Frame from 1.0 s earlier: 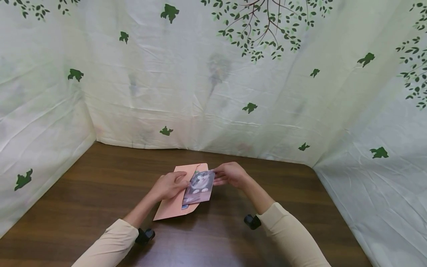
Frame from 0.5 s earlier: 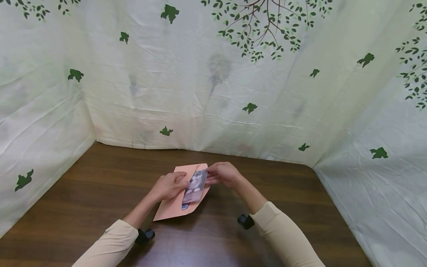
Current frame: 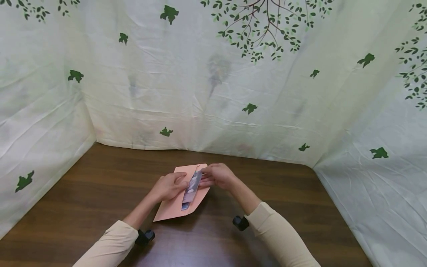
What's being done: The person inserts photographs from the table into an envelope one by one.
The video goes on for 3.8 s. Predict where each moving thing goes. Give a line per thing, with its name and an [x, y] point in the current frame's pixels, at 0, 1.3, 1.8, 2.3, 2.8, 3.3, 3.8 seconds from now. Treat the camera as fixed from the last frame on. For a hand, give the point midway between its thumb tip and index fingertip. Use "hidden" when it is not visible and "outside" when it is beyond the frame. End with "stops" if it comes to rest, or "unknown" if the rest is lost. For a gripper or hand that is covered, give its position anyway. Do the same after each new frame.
right hand: [194, 171] [189, 176] [187, 177] [189, 177] [191, 178] [211, 175] [231, 175]

